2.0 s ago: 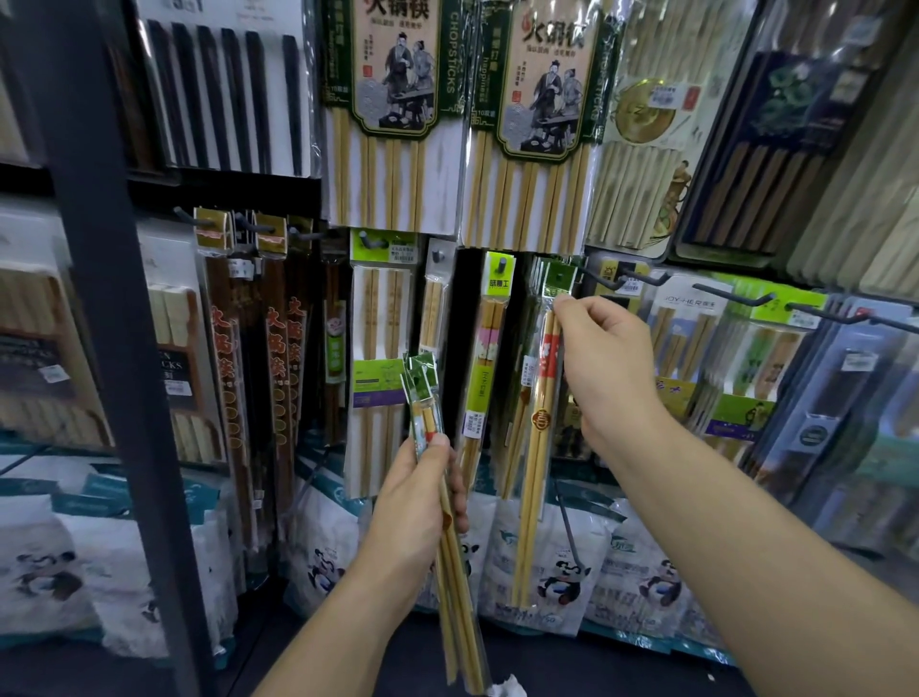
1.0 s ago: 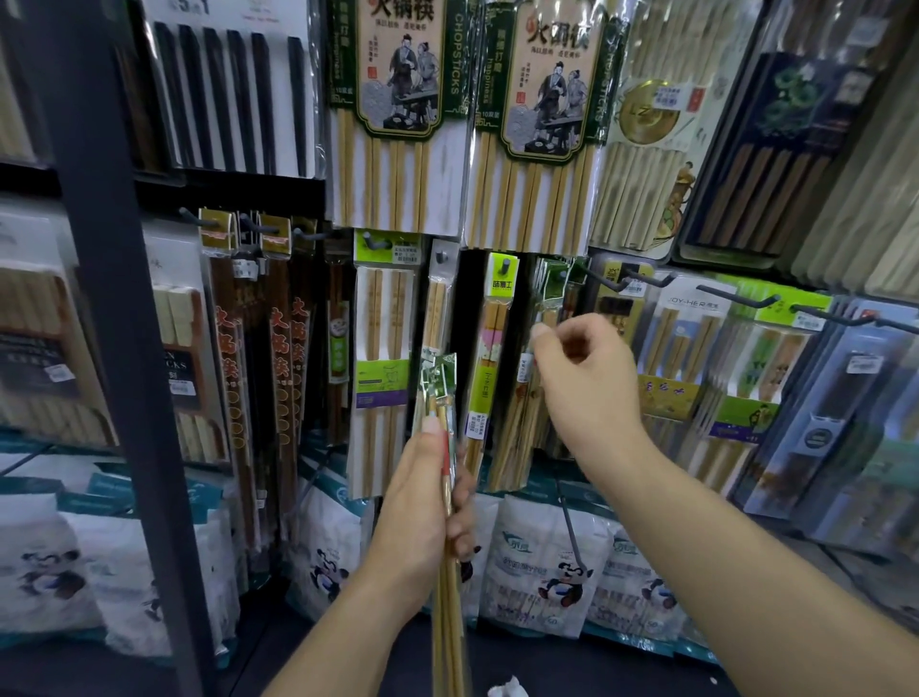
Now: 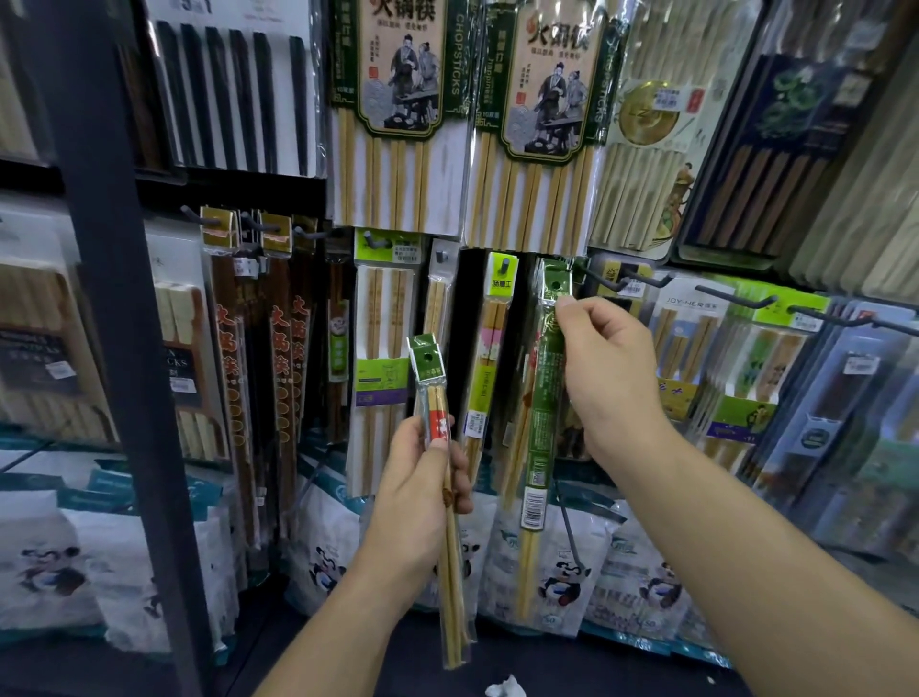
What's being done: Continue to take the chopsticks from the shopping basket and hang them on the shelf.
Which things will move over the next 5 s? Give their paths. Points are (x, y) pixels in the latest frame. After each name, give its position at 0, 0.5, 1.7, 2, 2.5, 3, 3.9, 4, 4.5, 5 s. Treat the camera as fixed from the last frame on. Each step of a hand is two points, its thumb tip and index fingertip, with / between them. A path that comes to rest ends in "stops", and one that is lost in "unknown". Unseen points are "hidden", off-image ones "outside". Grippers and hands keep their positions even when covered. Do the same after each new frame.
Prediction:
green-backed chopstick pack: (540, 438) (534, 425) (528, 400) (527, 394) (527, 394) (527, 394) hidden hidden hidden hidden
red-label chopstick pack: (444, 500) (446, 507) (505, 437) (546, 432) (549, 439) (563, 444) (537, 411) hidden hidden hidden
blue-label chopstick pack: (444, 506) (448, 497) (443, 492) (448, 495) (449, 495) (447, 494) (495, 471) (508, 463) (521, 426) (521, 423)
left hand: (438, 438)/(460, 437) (445, 436)/(461, 434) (436, 428)/(460, 426) (442, 433)/(466, 429) (444, 433)/(468, 429) (441, 432)/(464, 428) (507, 430)/(505, 401) (524, 417)/(521, 387) (544, 380)/(546, 361) (543, 376)/(541, 358)
right hand: (567, 297)/(564, 347) (574, 285)/(577, 331) (541, 324)/(533, 355) (571, 295)/(562, 334) (573, 290)/(582, 343) (572, 288)/(589, 341) (531, 332)/(523, 359) (547, 320)/(536, 346) (573, 282)/(563, 322) (573, 282)/(569, 319)

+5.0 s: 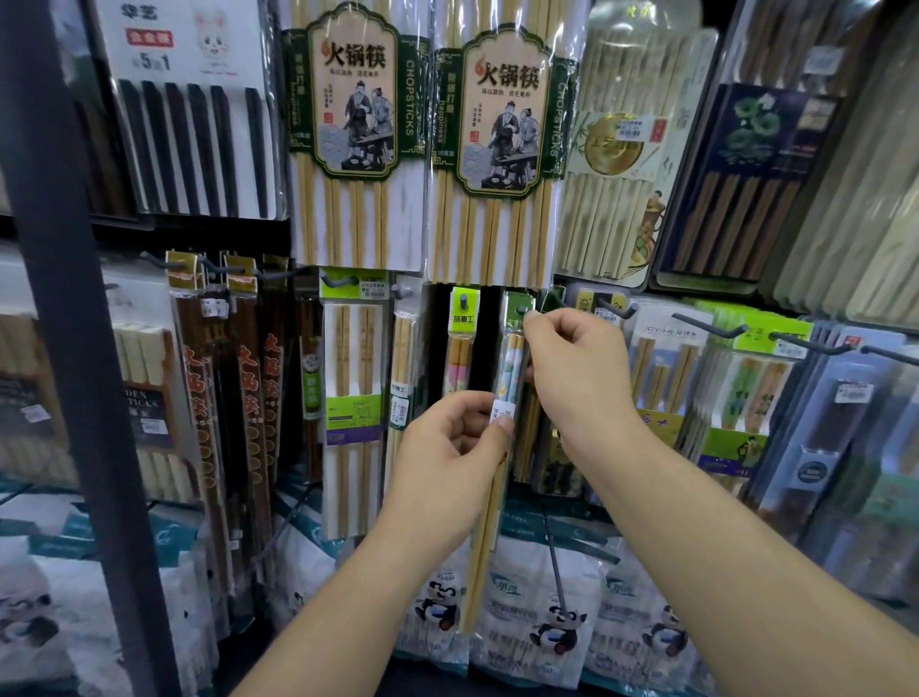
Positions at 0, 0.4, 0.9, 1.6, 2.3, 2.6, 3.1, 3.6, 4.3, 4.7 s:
blue-label chopstick pack: (495, 460) (497, 452) (502, 423) (502, 410) (485, 465) hidden hidden hidden hidden hidden
left hand: (506, 414)/(505, 395) (501, 421)/(501, 400) (509, 357)/(521, 364) (513, 332)/(498, 333) outside outside outside outside outside outside
right hand: (535, 316)/(532, 354) (531, 323)/(528, 365) (509, 411)/(523, 362) (502, 389)/(518, 345) outside outside outside outside outside outside

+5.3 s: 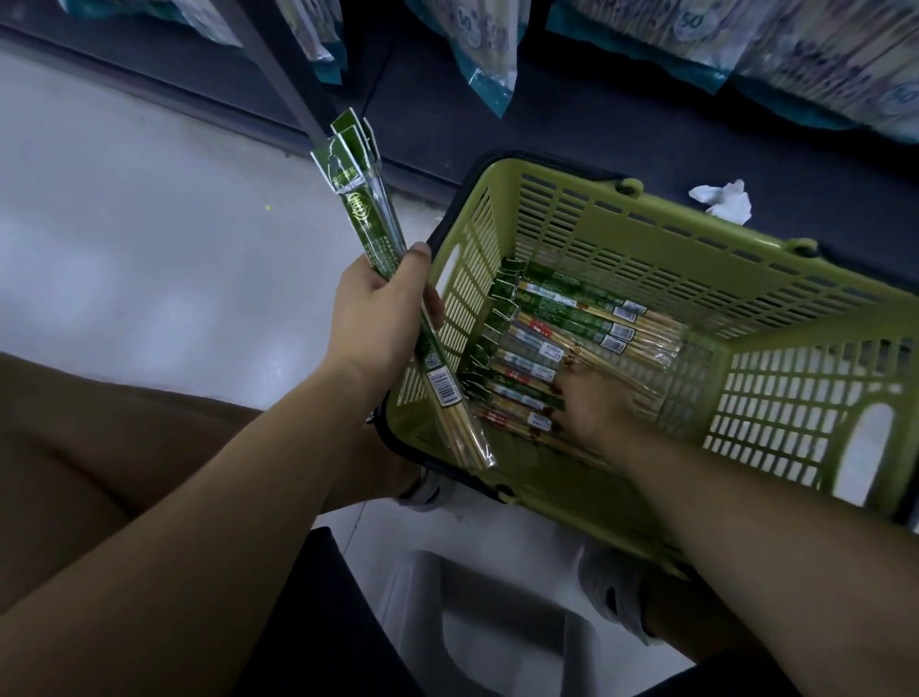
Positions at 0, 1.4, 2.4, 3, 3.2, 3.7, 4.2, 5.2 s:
bunch of green-topped chopstick packs: (408, 295) (422, 264) (404, 263) (410, 260) (426, 250) (697, 147) hidden hidden
red-label chopstick pack: hidden hidden hidden (576, 408) (601, 351) hidden hidden hidden
left hand: (421, 242)/(446, 297) (460, 230)/(458, 246) (437, 240)/(430, 256) (442, 237)/(437, 254) (461, 214)/(452, 237) outside unknown
right hand: (555, 411)/(560, 383) (543, 301)/(541, 290) (556, 425)/(560, 418) (562, 408)/(572, 406) (562, 343)/(579, 360) (834, 103)/(793, 106) unknown

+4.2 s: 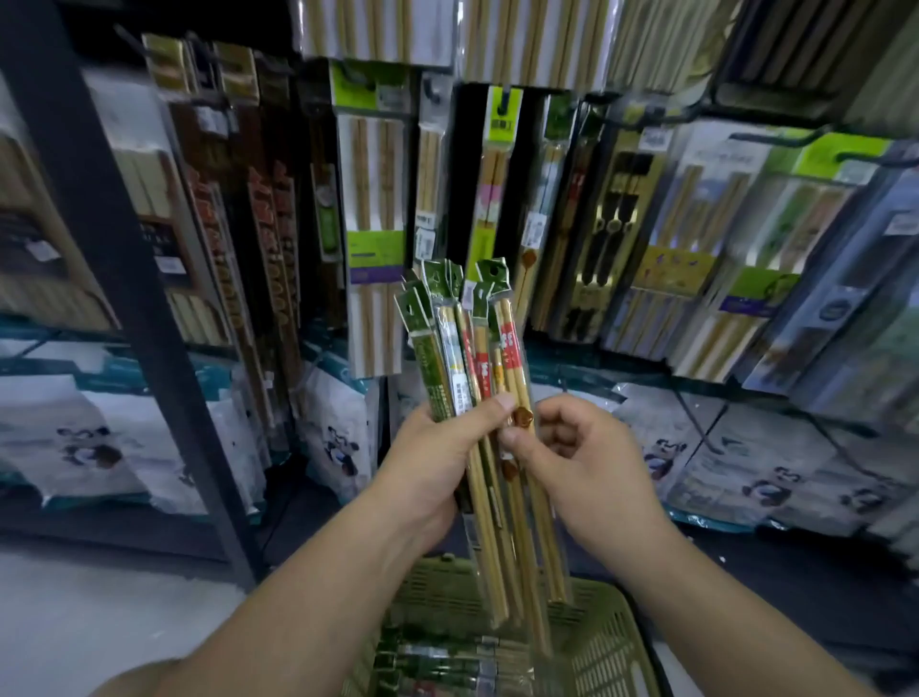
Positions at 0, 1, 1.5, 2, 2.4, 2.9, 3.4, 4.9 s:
bunch of green-topped chopstick packs: (474, 438) (477, 375) (451, 372) (454, 378) (458, 376) (450, 375) (450, 374) (443, 366)
red-label chopstick pack: (526, 428) (528, 359) (544, 270) (544, 263) (526, 250) (535, 196) (535, 196) hidden
chopstick pack with white price sticker: hidden hidden (474, 378) (479, 385) (480, 385) (478, 384) (510, 347) (546, 182)
red-label chopstick pack: hidden hidden hidden hidden hidden hidden (467, 363) (488, 338)
blue-label chopstick pack: (468, 431) (479, 369) (447, 358) (454, 362) (454, 367) (452, 366) (449, 361) (444, 353)
left hand: (516, 405)/(505, 397) (517, 341)/(505, 331) (479, 319)/(444, 320) (486, 327)/(467, 325) (491, 328)/(471, 326) (487, 332)/(476, 324) (490, 326)/(479, 324) (479, 308)/(471, 307)
right hand: (499, 429)/(512, 434) (530, 228)/(524, 265) (589, 112)/(576, 172) (572, 125)/(560, 171) (564, 127)/(554, 154) (490, 238)/(487, 263) (508, 231)/(497, 244) (492, 218)/(483, 244)

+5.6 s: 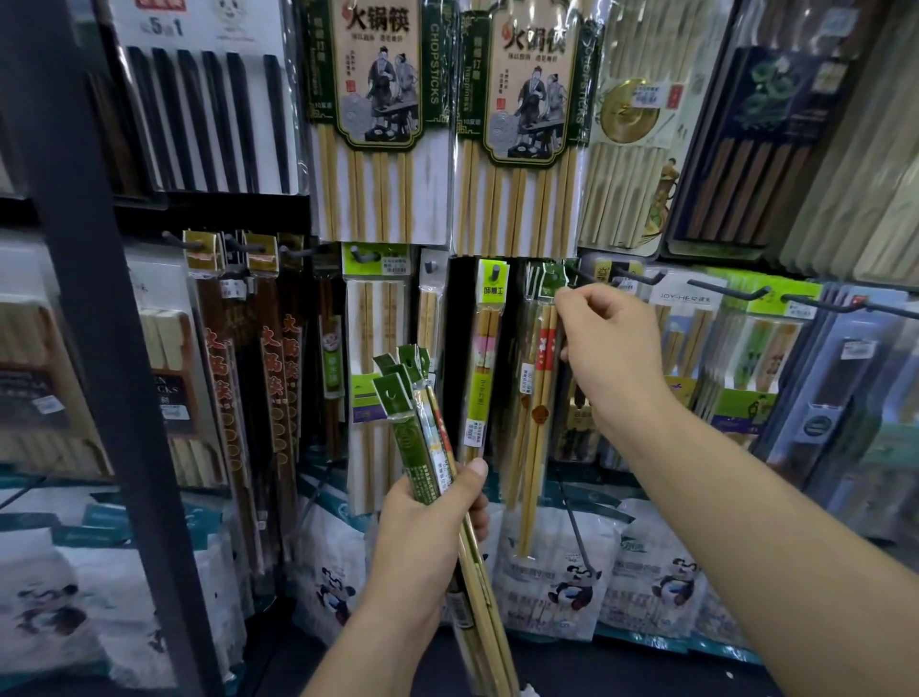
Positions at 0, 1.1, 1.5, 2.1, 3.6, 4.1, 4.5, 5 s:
bunch of green-topped chopstick packs: (452, 520) (467, 524) (471, 524) (462, 528) stops
red-label chopstick pack: (538, 414) (535, 350) (535, 350) hidden hidden hidden hidden hidden
red-label chopstick pack: (462, 510) (491, 512) (500, 509) (538, 426) (525, 400) (525, 400) (525, 400) hidden
red-label chopstick pack: hidden hidden hidden hidden (542, 443) (553, 430) (552, 424) (518, 388)
blue-label chopstick pack: (452, 510) (470, 509) (474, 509) (472, 506) (475, 510) (475, 512) (464, 517) (472, 518)
left hand: (478, 464)/(471, 475) (498, 461)/(491, 454) (502, 468)/(493, 458) (481, 464)/(480, 466) (486, 469)/(479, 466) (487, 471)/(477, 468) (488, 470)/(481, 471) (512, 477)/(493, 460)
right hand: (563, 292)/(556, 323) (472, 375)/(472, 376) (466, 387)/(479, 389) (555, 289)/(543, 318) (556, 303)/(547, 344) (562, 283)/(561, 329) (560, 291)/(577, 328) (509, 343)/(510, 384)

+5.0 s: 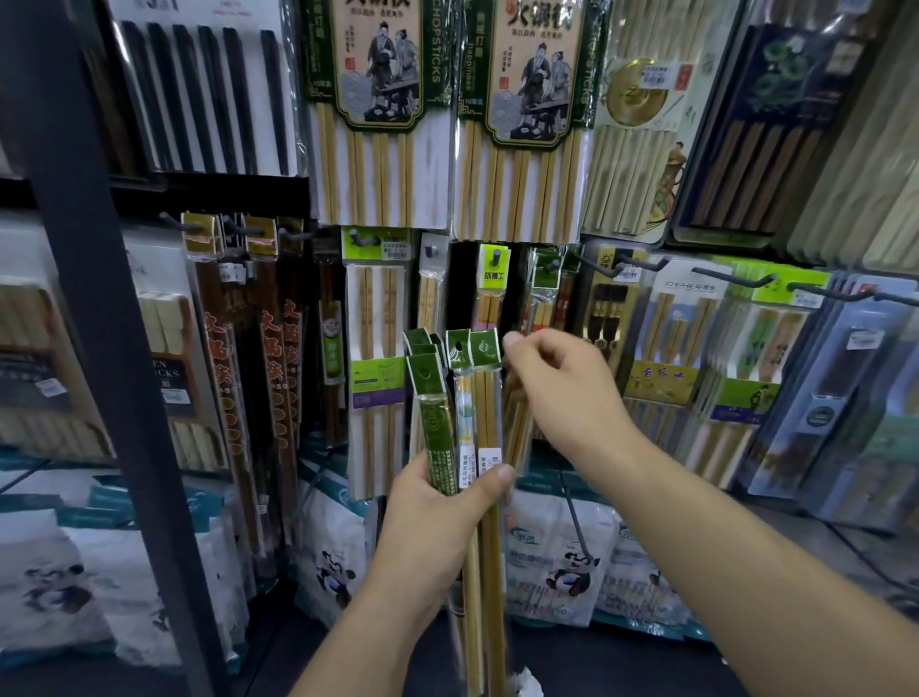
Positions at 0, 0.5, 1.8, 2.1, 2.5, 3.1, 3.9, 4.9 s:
bunch of green-topped chopstick packs: (459, 514) (449, 509) (448, 507) (449, 510) (451, 506) (443, 512) stops
brown chopstick pack with white sticker: (491, 503) (520, 461) (530, 405) (534, 399) (529, 389) hidden hidden hidden
blue-label chopstick pack: (470, 503) (459, 499) (462, 500) (462, 502) (469, 499) (521, 413) (531, 395) (518, 385)
orange-label chopstick pack: hidden hidden hidden hidden hidden (458, 498) (457, 500) (530, 414)
left hand: (510, 463)/(491, 446) (486, 450)/(484, 456) (483, 436)/(474, 453) (484, 436)/(479, 459) (474, 433)/(484, 461) (459, 431)/(483, 441) (455, 435)/(473, 427) (464, 439)/(481, 428)
right hand: (508, 329)/(509, 370) (548, 306)/(533, 329) (565, 260)/(560, 303) (565, 270)/(567, 307) (532, 326)/(526, 360) (563, 266)/(554, 302) (561, 273)/(568, 318) (564, 278)/(578, 315)

